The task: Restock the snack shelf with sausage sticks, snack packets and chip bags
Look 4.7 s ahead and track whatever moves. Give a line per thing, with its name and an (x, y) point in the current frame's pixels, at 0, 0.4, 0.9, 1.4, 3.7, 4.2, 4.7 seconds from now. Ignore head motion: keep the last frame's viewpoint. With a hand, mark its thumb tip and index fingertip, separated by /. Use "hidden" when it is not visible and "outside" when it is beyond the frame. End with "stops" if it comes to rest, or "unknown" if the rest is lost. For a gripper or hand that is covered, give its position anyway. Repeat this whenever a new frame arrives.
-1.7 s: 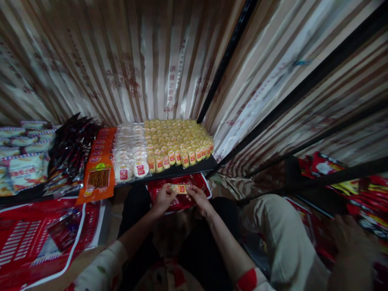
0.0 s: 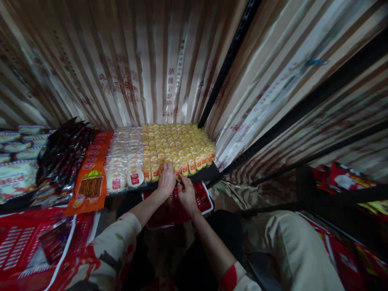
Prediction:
left hand: (172, 172)/(173, 165) (173, 175)/(172, 172) (174, 174)/(175, 175) (174, 174)/(176, 175) unknown

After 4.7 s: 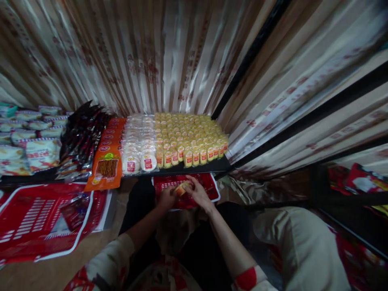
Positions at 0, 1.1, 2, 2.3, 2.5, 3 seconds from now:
small yellow snack packet with red label: (181, 189) (175, 165) (181, 159) stops
right hand: (183, 187)/(184, 177) (188, 174)/(185, 164) (189, 176)/(186, 162) (190, 176)/(186, 163) (190, 175)/(186, 163) (197, 172)/(194, 160)

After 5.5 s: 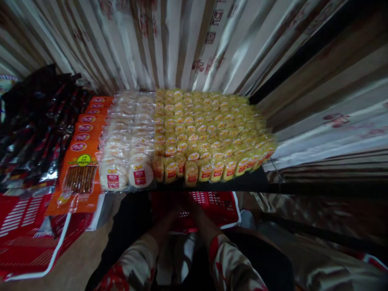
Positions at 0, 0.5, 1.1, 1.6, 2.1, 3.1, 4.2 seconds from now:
small yellow snack packet with red label: hidden hidden (191, 225) (194, 230) (185, 220) (178, 181) (179, 180)

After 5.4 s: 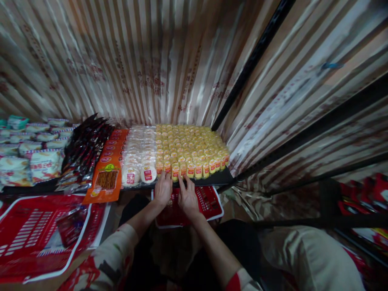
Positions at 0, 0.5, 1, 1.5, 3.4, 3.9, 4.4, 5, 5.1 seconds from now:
left hand: (170, 180)/(171, 177) (170, 178)/(172, 179) (170, 177)/(171, 180) (172, 179)/(173, 179) (171, 199)/(174, 205) unknown
right hand: (183, 192)/(179, 175) (185, 191)/(179, 176) (187, 190)/(182, 176) (184, 182)/(186, 168) unknown

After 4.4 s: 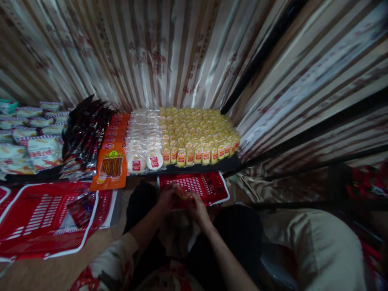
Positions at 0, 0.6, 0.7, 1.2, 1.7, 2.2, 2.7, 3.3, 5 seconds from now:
small yellow snack packet with red label: (181, 194) (178, 195) (176, 194) (171, 164) (173, 159) stops
left hand: (179, 189)/(177, 186) (176, 191)/(171, 188) (177, 191)/(172, 187) (169, 164)/(169, 155) (170, 158)/(171, 150) (170, 162)/(170, 150) (171, 163)/(173, 163) (171, 167)/(174, 164) unknown
right hand: (188, 200)/(185, 197) (184, 199)/(186, 194) (181, 198)/(183, 194) (179, 183)/(176, 173) (184, 173)/(180, 160) (182, 174)/(180, 160) (183, 173)/(181, 159) (184, 177)/(181, 166) (188, 191)/(183, 189)

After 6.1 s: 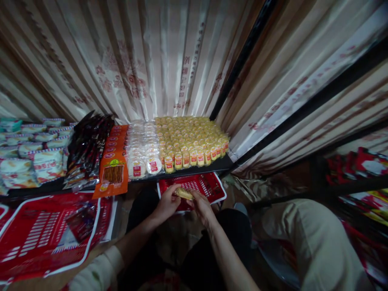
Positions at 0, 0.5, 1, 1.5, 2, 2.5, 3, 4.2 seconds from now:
small yellow snack packet with red label: (184, 194) (185, 187) (193, 186) (198, 192) (203, 182) (220, 148) (232, 145) (231, 147)
left hand: (179, 198)/(183, 186) (180, 183)/(178, 185) (192, 189)/(190, 191) (196, 189)/(192, 181) (202, 177)/(201, 172) (220, 145)/(218, 140) (231, 143)/(231, 138) (229, 150)/(230, 151)
right hand: (190, 190)/(189, 190) (190, 187)/(190, 187) (198, 187)/(196, 185) (202, 195)/(195, 186) (219, 174)/(214, 173) (223, 162)/(224, 155) (218, 160)/(219, 152) (227, 157)/(229, 149)

